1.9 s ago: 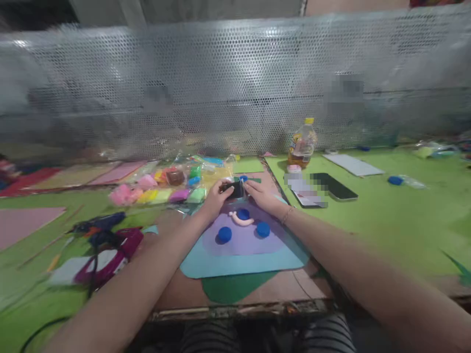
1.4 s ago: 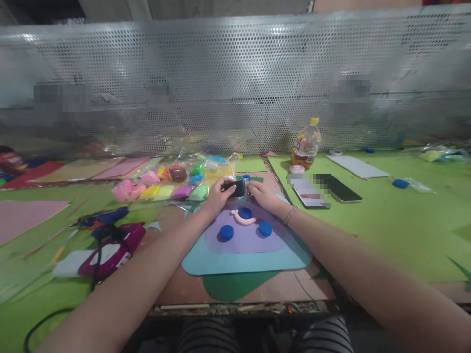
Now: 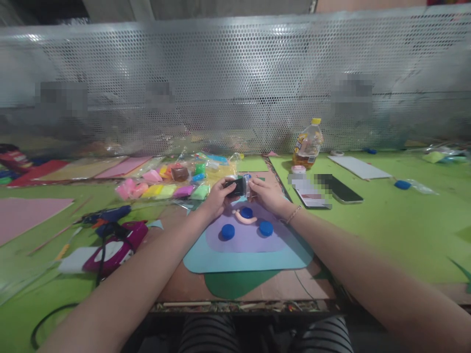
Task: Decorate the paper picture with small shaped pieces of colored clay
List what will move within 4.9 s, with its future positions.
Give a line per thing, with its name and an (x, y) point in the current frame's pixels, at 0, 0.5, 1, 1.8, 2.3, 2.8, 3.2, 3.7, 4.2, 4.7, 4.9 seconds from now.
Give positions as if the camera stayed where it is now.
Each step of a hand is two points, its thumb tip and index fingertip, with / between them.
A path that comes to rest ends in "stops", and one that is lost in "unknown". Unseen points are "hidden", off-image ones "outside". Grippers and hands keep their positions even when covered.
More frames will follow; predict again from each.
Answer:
left hand: (238, 185)/(234, 181) (238, 185)/(234, 181) (238, 186)/(234, 182) (239, 187)/(235, 183) (241, 188)/(237, 183) (236, 182)/(232, 188) (236, 187)/(237, 196) stops
right hand: (248, 183)/(250, 190) (247, 185)/(249, 193) (247, 183)/(249, 193) (247, 189)/(250, 194) (252, 192)/(253, 195) (249, 185)/(252, 191) (243, 191)/(250, 197) (244, 186)/(247, 194) (244, 186)/(248, 192) (246, 190)/(248, 196) (245, 190)/(246, 197)

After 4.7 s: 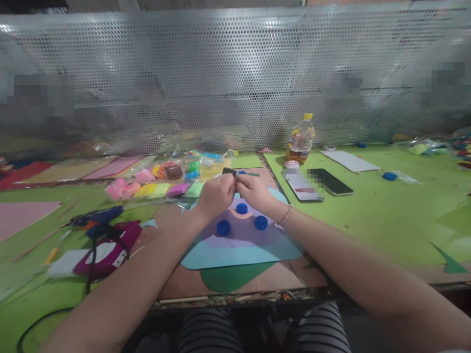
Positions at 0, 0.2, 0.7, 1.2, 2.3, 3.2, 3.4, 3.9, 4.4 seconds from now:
black clay in clear plastic packet: (230, 175) (233, 177) (235, 179) (237, 182) (235, 182) (218, 180) (220, 181) (227, 192) (231, 194)
left hand: (233, 183)/(231, 191) (232, 182)/(229, 192) (232, 180)/(233, 190) (233, 179)/(232, 189) (242, 193)/(236, 172) (223, 179)/(216, 180) (225, 184)/(220, 182) (231, 194)/(232, 185) (235, 198)/(237, 187)
right hand: (240, 186)/(242, 192) (239, 186)/(240, 193) (238, 185)/(242, 193) (241, 184)/(249, 194) (247, 180)/(252, 189) (268, 168)/(263, 166) (258, 185)/(256, 185) (261, 181)/(266, 185) (258, 173)/(255, 174)

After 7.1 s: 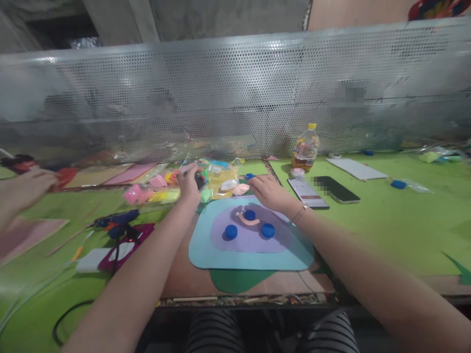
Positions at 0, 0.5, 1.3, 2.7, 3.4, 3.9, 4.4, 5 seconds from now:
black clay in clear plastic packet: (199, 179) (236, 195) (239, 199) (239, 197) (239, 199) (227, 193) (226, 196) (228, 198)
left hand: (197, 165)/(195, 166) (230, 183)/(243, 198) (241, 182)/(244, 205) (235, 178)/(242, 199) (238, 181)/(243, 204) (222, 175)/(231, 193) (223, 178)/(230, 194) (226, 180)/(232, 197)
right hand: (252, 187)/(248, 187) (247, 190)/(240, 191) (241, 198)/(244, 201) (241, 192)/(245, 200) (244, 195)/(247, 201) (251, 184)/(254, 192) (250, 188)/(256, 193) (243, 200)/(246, 199)

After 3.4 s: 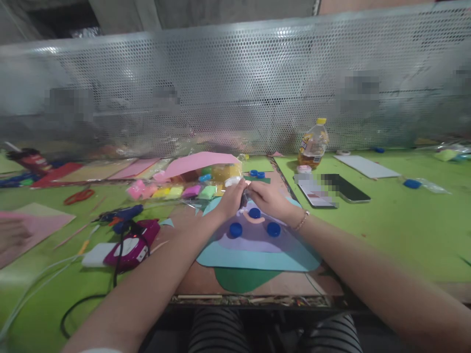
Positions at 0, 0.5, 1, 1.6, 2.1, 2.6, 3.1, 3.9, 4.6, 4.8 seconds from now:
black clay in clear plastic packet: (244, 196) (231, 190) (231, 193) (232, 195) (232, 194) (232, 195) (232, 195) (232, 194) (236, 194) (239, 194)
left hand: (243, 178)/(248, 201) (227, 171)/(236, 190) (228, 174)/(235, 191) (230, 176)/(236, 194) (230, 176)/(237, 194) (231, 176)/(237, 194) (231, 176)/(237, 193) (232, 177)/(238, 194) (232, 176)/(240, 197) (237, 179)/(245, 197)
right hand: (250, 192)/(252, 199) (256, 181)/(259, 189) (255, 186)/(261, 190) (248, 197)/(251, 196) (244, 208)/(238, 211) (246, 210)/(239, 213) (254, 207)/(241, 214) (255, 208)/(240, 213) (250, 193)/(242, 195) (247, 190)/(250, 197)

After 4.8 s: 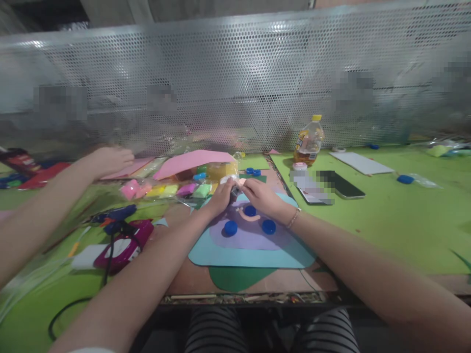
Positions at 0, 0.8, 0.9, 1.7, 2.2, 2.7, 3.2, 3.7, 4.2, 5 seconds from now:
black clay in clear plastic packet: (234, 192) (238, 192) (236, 190) (229, 189) stops
right hand: (242, 188)/(245, 195) (247, 190)/(252, 197) (247, 188)/(253, 197) (242, 193)/(240, 194) (243, 197)/(240, 196) (243, 198)/(240, 197) (245, 198)/(243, 198) (246, 201)/(241, 200) (245, 207)/(237, 209) (244, 208)/(237, 209)

